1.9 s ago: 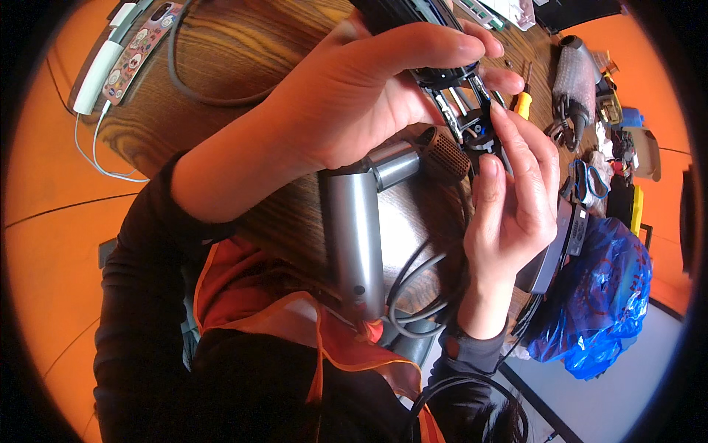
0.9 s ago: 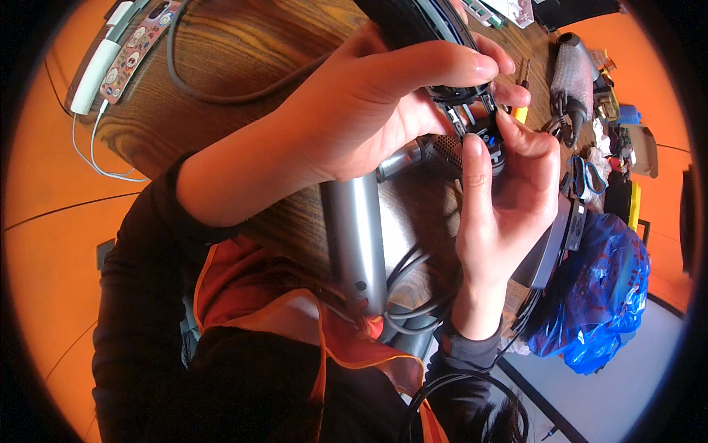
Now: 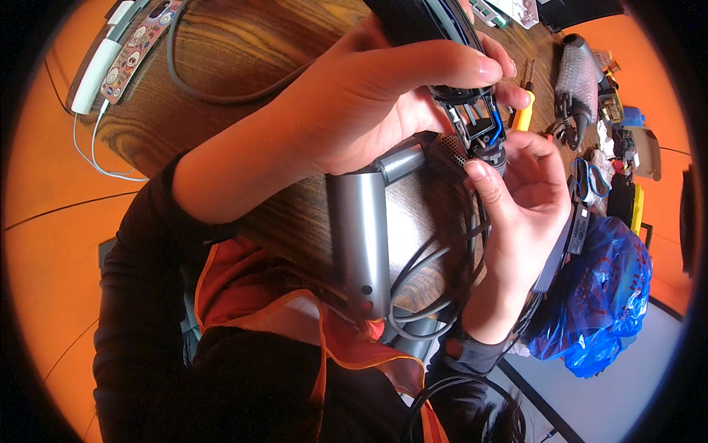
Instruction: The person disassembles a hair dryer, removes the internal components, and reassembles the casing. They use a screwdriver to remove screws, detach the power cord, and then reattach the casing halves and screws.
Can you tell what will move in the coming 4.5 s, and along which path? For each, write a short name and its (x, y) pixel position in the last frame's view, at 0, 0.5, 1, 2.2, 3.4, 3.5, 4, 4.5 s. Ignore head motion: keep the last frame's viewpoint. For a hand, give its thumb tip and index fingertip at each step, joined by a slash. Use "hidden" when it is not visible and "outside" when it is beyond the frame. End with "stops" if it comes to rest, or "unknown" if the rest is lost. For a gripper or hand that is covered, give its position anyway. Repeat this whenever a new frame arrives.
grey and pink hair dryer: (429, 24) (435, 38) (428, 27) (438, 41) (436, 27) (432, 21) (424, 14) outside
small black plastic casing half: hidden hidden hidden hidden (323, 154) (323, 154) (321, 140) hidden
left hand: (506, 65)/(482, 30) (488, 74)/(478, 46) (480, 66)/(478, 42) (487, 104)/(478, 58) (479, 73)/(490, 51) (477, 58)/(494, 53) (474, 45)/(495, 48) (457, 42)/(456, 15)
right hand: (470, 166)/(505, 138) (466, 171)/(494, 142) (476, 175)/(518, 120) (485, 172)/(532, 138) (527, 182)/(530, 156) (464, 208)/(465, 184) (328, 177)/(334, 143) (320, 226)/(306, 192)

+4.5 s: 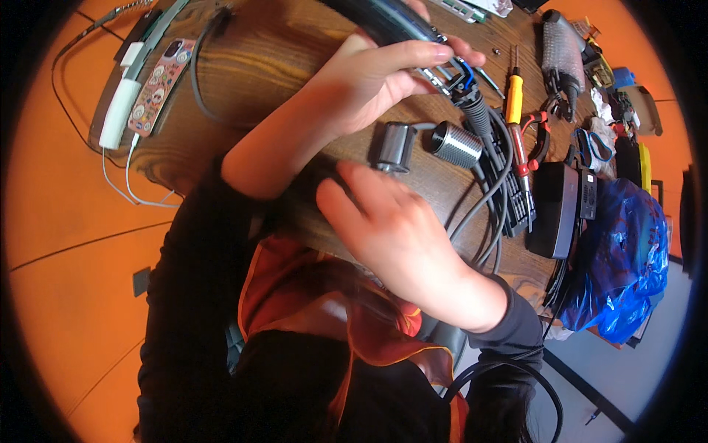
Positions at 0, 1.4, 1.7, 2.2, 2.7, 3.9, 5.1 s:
grey and pink hair dryer: (389, 20) (346, 6) (339, 6) outside (372, 14) (331, 1) outside
small black plastic casing half: hidden (464, 89) (456, 79) (457, 76) (459, 80) (504, 85) (507, 65)
left hand: (438, 49)/(434, 25) (445, 77)/(425, 31) (439, 70)/(416, 23) (424, 53)/(416, 21) (414, 40)/(434, 34) (454, 99)/(466, 20) (513, 79)/(512, 61)
right hand: (352, 221)/(337, 193) (442, 114)/(470, 87) (460, 107)/(475, 83) (452, 126)/(478, 81) (452, 111)/(477, 62) (490, 109)/(526, 79) (509, 114)/(535, 86)

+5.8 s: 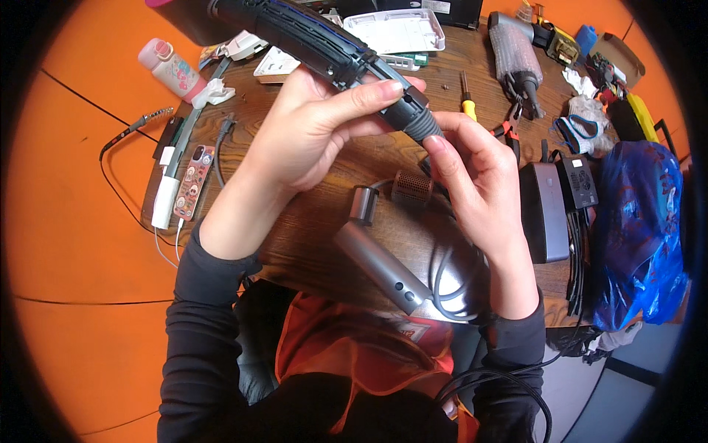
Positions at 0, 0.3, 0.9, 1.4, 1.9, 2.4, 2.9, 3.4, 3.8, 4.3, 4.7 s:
grey and pink hair dryer: (293, 31) (305, 26) (310, 34) (353, 42) (339, 46) (261, 68) (262, 65) (226, 93) (281, 25) (390, 2) (382, 15)
small black plastic casing half: (396, 97) (404, 96) (395, 98) (431, 117) (432, 114) (425, 135) (416, 141) (410, 143) (433, 137) (458, 121) (443, 123)
left hand: (393, 84)/(399, 69) (409, 91)/(404, 68) (402, 99)/(399, 74) (428, 123)/(423, 70) (432, 122)/(429, 73) (390, 135)/(357, 53) (392, 137)/(365, 71) (389, 152)/(364, 98) (270, 29)/outside outside outside
right hand: (424, 147)/(422, 130) (426, 146)/(433, 119) (456, 116)/(437, 119) (437, 141)/(425, 112) (436, 140)/(423, 115) (433, 166)/(441, 111) (418, 180)/(427, 129) (413, 172)/(417, 128) (433, 160)/(432, 114) (469, 123)/(454, 107) (472, 122)/(442, 119)

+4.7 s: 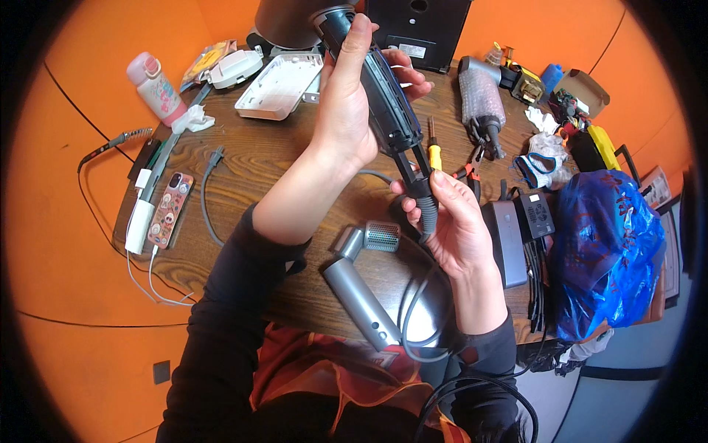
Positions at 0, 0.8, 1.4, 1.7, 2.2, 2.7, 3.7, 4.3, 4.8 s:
grey and pink hair dryer: (371, 72) (329, 80) (354, 86) (342, 86) (328, 76) (311, 97) (291, 101) (287, 107) (313, 99)
small black plastic casing half: (414, 172) (398, 190) (411, 172) (409, 154) (414, 166) (411, 182) (407, 175) (398, 196) (400, 189)
left hand: (355, 18)/(380, 36) (251, 69)/(340, 44) (300, 60)/(391, 83) (309, 59)/(351, 64) (323, 69)/(365, 78) (342, 98)/(361, 96) (363, 160)/(345, 91) (359, 186)/(344, 100) (334, 101)/(370, 109)
right hand: (439, 171)/(412, 168) (411, 196)/(401, 186) (442, 166)/(410, 163) (400, 196)/(438, 155) (412, 195)/(442, 166) (416, 217)/(424, 209) (406, 205)/(429, 159) (389, 222)/(422, 187) (413, 204)/(420, 194)

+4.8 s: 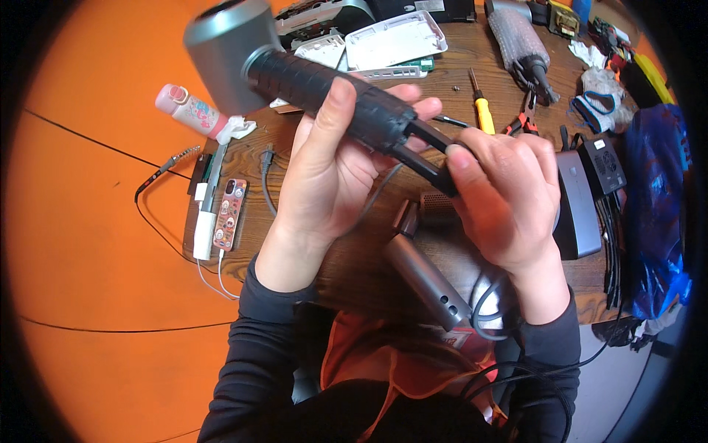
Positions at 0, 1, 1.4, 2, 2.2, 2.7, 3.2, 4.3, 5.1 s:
grey and pink hair dryer: (304, 84) (359, 107) (319, 70) (402, 21) (417, 13) (400, 18) (414, 28) (344, 52) (340, 70)
small black plastic casing half: (429, 155) (420, 150) (457, 123) (486, 105) (494, 104) (493, 109) (473, 107) (439, 128) (435, 136)
left hand: (322, 80)/(377, 76) (331, 77)/(391, 93) (337, 72)/(393, 54) (420, 74)/(347, 9) (445, 72)/outside (461, 68)/(452, 29) (467, 62)/(435, 29) (387, 59)/(408, 42) (397, 83)/(388, 53)
right hand: (451, 170)/(451, 157) (443, 177)/(443, 136) (468, 151)/(494, 110) (526, 106)/(475, 119) (535, 99)/(477, 101) (539, 95)/(472, 108) (530, 101)/(463, 114) (435, 179)/(442, 120) (434, 170)/(446, 122)

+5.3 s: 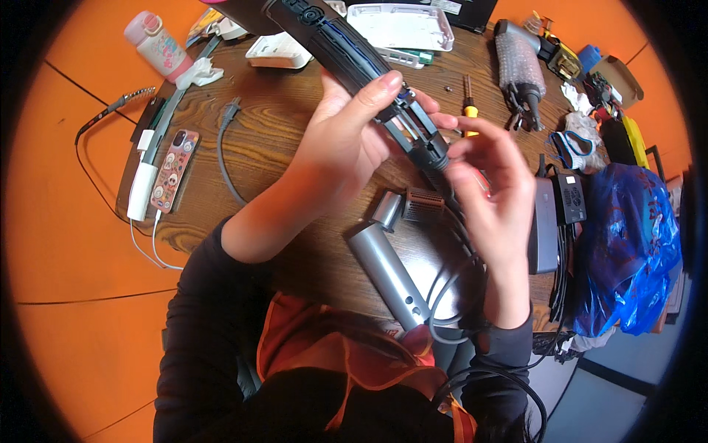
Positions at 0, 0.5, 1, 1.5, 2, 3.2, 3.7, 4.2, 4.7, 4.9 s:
grey and pink hair dryer: (337, 47) (292, 78) (280, 77) (283, 79) (282, 82) (309, 99) (294, 88) (289, 84) (296, 90) (304, 95)
small black plastic casing half: (416, 133) (342, 149) (334, 148) (333, 147) (347, 139) (353, 151) (345, 146) (347, 147) (352, 151) (353, 150)
red-handled screwdriver: (474, 184) (474, 184) (474, 184) (474, 184) (474, 184) (474, 184) (474, 184) (474, 182) (424, 106) hidden
left hand: (383, 72)/(389, 62) (308, 98)/(319, 74) (300, 106)/(306, 77) (297, 106)/(313, 86) (316, 104)/(323, 96) (352, 120)/(321, 77) (345, 114)/(349, 110) (344, 115)/(337, 108) (347, 121)/(321, 80) (348, 119)/(320, 80)
right hand: (439, 164)/(458, 124) (574, 150)/(573, 142) (527, 166)/(523, 156) (516, 171)/(518, 170) (505, 149)/(505, 143) (429, 87)/(423, 67) (507, 213)/(504, 197) (490, 193)/(486, 175) (433, 115)/(432, 115) (429, 118)/(431, 118)

